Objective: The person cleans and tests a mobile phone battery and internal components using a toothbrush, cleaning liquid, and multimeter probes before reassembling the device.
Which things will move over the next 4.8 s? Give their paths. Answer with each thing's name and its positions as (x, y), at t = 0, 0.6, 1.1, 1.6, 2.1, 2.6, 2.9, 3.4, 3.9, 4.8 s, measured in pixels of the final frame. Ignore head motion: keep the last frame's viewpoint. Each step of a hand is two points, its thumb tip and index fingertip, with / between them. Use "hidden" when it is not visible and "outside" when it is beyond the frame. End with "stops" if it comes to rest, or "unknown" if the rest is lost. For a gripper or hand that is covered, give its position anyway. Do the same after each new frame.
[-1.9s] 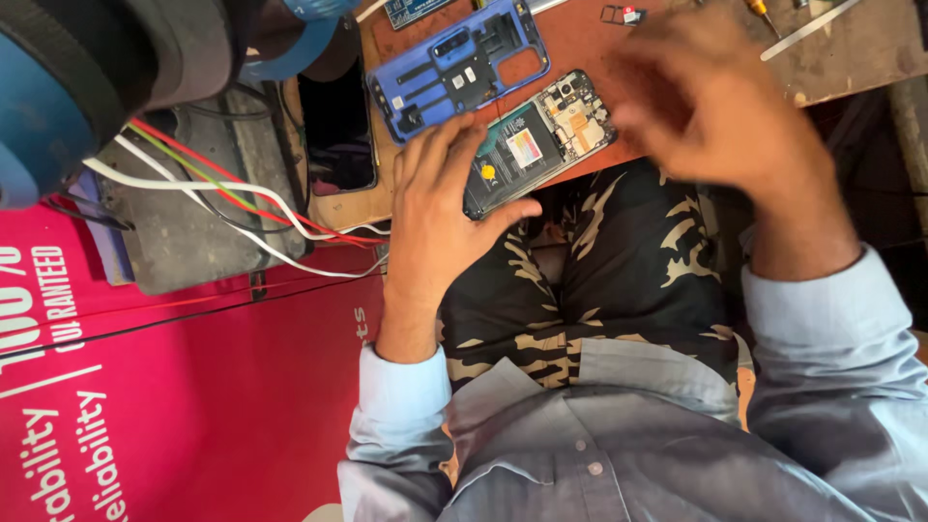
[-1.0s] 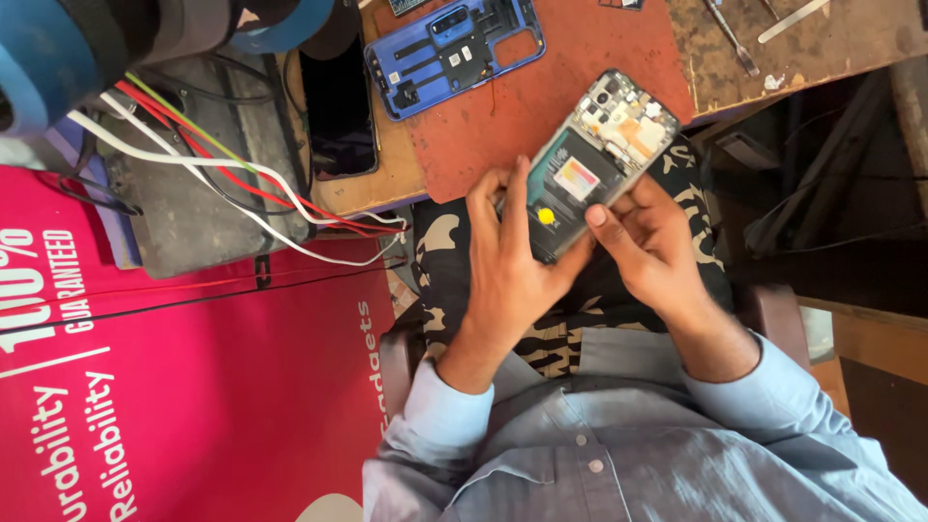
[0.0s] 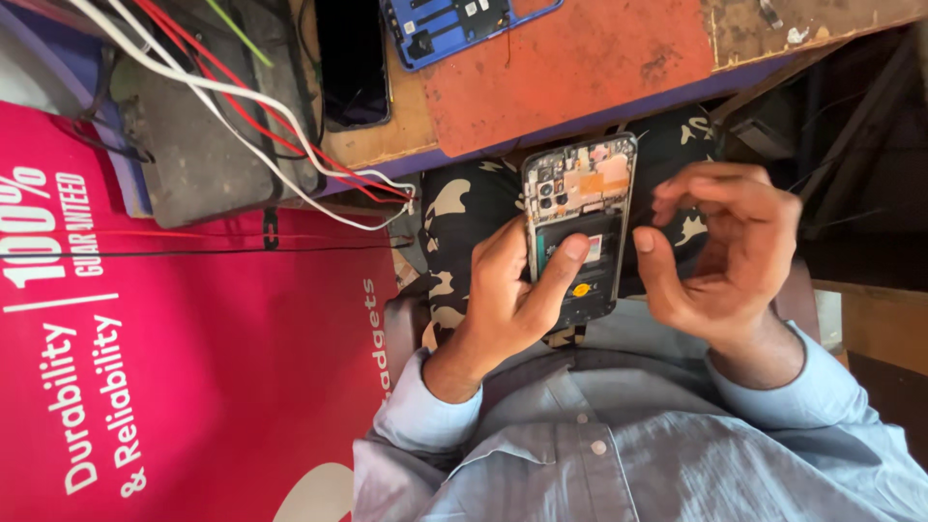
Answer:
opened phone body: (579, 229) (589, 233) (590, 247) (545, 211) (545, 206) (529, 186) (510, 187) (520, 220) (516, 234) (531, 219)
black phone battery: (579, 258) (588, 269) (591, 280) (558, 243) (554, 234) (569, 203) (609, 186) (633, 217) (637, 228) (633, 210)
left hand: (580, 239)/(585, 208) (596, 251)/(586, 230) (592, 256)/(600, 224) (484, 210)/(556, 184) (493, 206)/(564, 174) (536, 195)/(521, 143) (458, 180)/(515, 159) (516, 241)/(539, 199) (549, 253)/(558, 216) (502, 214)/(520, 181)
right hand: (641, 229)/(700, 184) (623, 223)/(688, 174) (645, 254)/(661, 206) (574, 301)/(580, 221) (566, 276)/(576, 216) (569, 221)/(546, 184) (610, 198)/(588, 162) (645, 228)/(609, 205) (646, 240)/(615, 217) (595, 230)/(613, 195)

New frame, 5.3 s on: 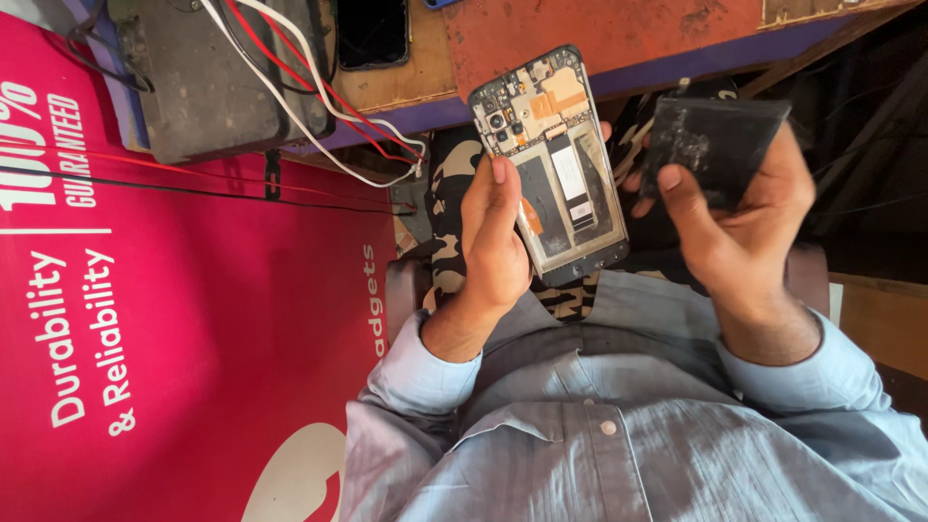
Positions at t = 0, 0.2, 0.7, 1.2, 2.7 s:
opened phone body: (550, 167) (549, 162) (553, 164) (568, 126) outside
black phone battery: (713, 149) (718, 139) (716, 128) outside hidden
left hand: (495, 158)/(554, 119) (495, 154)/(555, 120) (514, 146)/(556, 119) (555, 134)/(533, 69) (618, 60)/outside
right hand: (663, 158)/(687, 128) (683, 150)/(684, 142) (712, 148)/(739, 125) (784, 28)/outside outside

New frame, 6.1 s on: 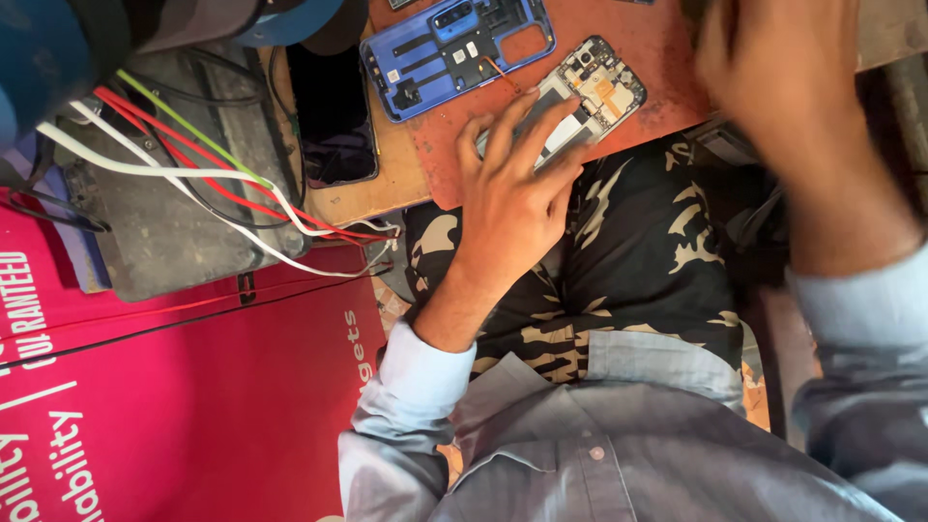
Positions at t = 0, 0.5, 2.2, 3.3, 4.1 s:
opened phone body: (563, 113) (560, 112) (556, 99) (538, 99) (538, 99)
black phone battery: hidden (735, 23) hidden (590, 172) (608, 169)
green toothbrush: hidden (625, 149) (736, 43) hidden hidden
left hand: (572, 172)/(586, 146) (559, 173)/(580, 146) (579, 151)/(566, 124) (597, 167)/(584, 141) (625, 202)/(605, 114)
right hand: (727, 41)/(716, 15) (665, 216)/(644, 164) (759, 60)/(785, 49) unknown

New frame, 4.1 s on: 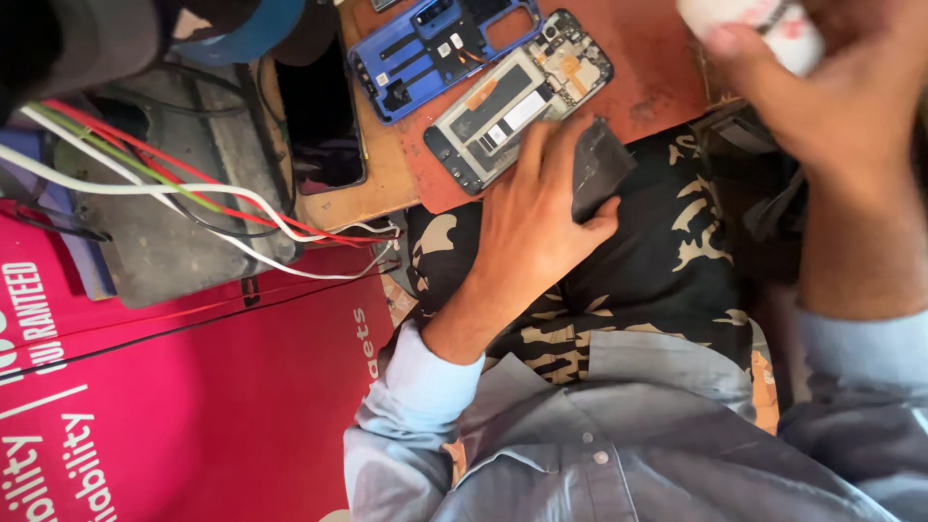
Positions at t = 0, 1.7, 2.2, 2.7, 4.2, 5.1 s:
black phone battery: (594, 168) (615, 174) (602, 173) (599, 176) (605, 168) (610, 216)
green toothbrush: hidden hidden hidden hidden (673, 164) (775, 131)
left hand: (611, 201)/(585, 115) (633, 202)/(593, 115) (619, 207)/(589, 122) (616, 211)/(584, 126) (623, 202)/(609, 129) (572, 182)/(661, 228)

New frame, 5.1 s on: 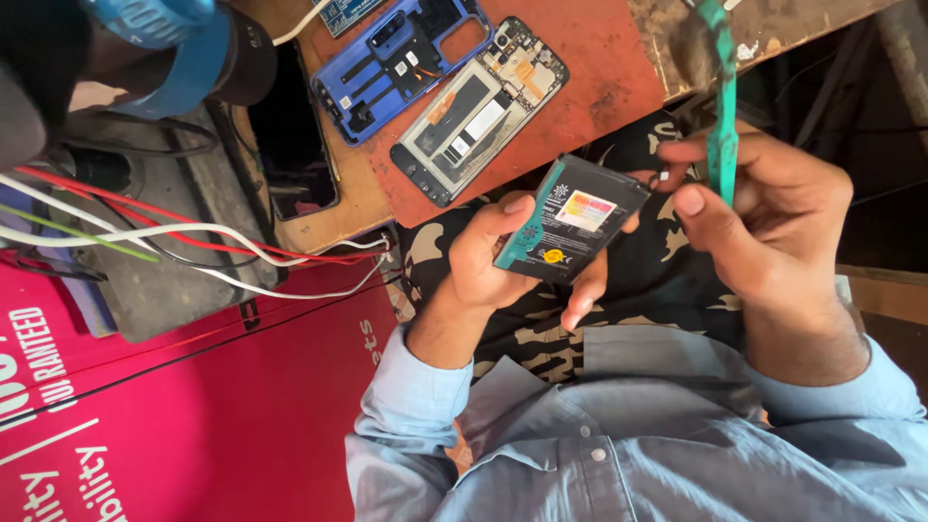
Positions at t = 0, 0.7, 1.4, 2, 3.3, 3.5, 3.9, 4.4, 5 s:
opened phone body: (478, 110) (478, 110) (478, 110) (478, 110) (478, 110) (478, 110) (478, 110) (481, 105) (510, 127)
black phone battery: (571, 222) (584, 243) (584, 247) (589, 241) (579, 174) (587, 175) (577, 164) (669, 127) (596, 165)
green toothbrush: (722, 123) (763, 162) (721, 165) (731, 168) (729, 96) hidden hidden hidden hidden
left hand: (523, 195)/(622, 229) (533, 215)/(635, 246) (541, 227)/(632, 251) (547, 214)/(641, 240) (597, 203)/(568, 129) (603, 203)/(562, 119) (545, 162)/(580, 179) (450, 148)/(405, 125) (457, 155)/(448, 156)
right hand: (683, 189)/(678, 154) (698, 212)/(698, 206) (668, 226)/(675, 204) (683, 206)/(682, 187) (767, 192)/(746, 116) (771, 80)/(760, 28) (604, 188)/(600, 127) (676, 135)/(681, 97) (611, 170)/(602, 139)

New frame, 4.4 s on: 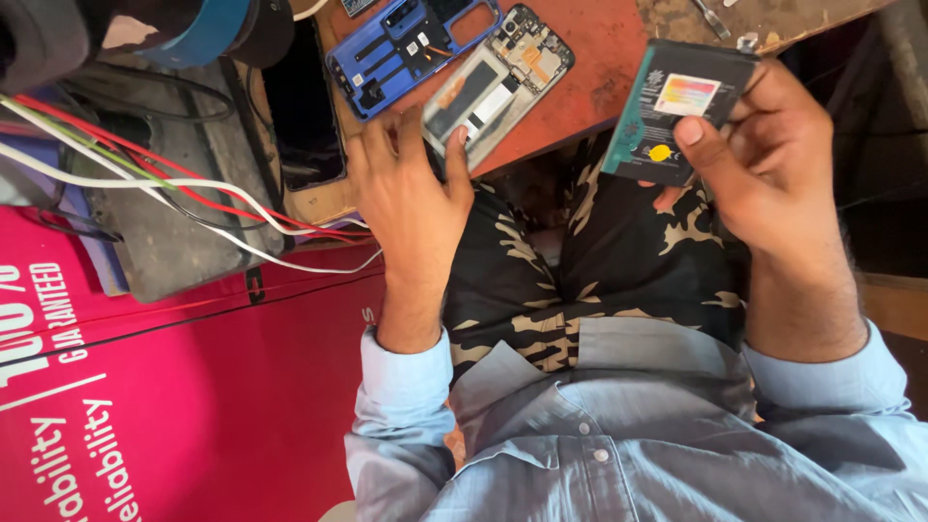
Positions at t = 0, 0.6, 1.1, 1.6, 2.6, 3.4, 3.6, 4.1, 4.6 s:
opened phone body: (493, 90) (521, 114) (545, 141) (554, 144) (551, 156) (555, 168) (545, 168) (613, 208) (617, 206)
black phone battery: (677, 115) (604, 152) (694, 109) (565, 200) (569, 210) (566, 206) (558, 207) (601, 249) (605, 248)
left hand: (461, 129)/(418, 105) (467, 138)/(458, 139) (536, 192)/(521, 150) (561, 213)/(520, 164) (569, 226)/(534, 170) (567, 222)/(541, 179) (556, 219)/(534, 173) (593, 258)/(572, 211) (598, 260)/(580, 211)
right hand: (683, 122)/(690, 85) (618, 158)/(611, 127) (692, 132)/(703, 94) (584, 220)/(592, 160) (603, 220)/(618, 168) (596, 219)/(605, 188) (597, 212)/(606, 173) (659, 193)/(663, 175) (662, 188)/(665, 172)

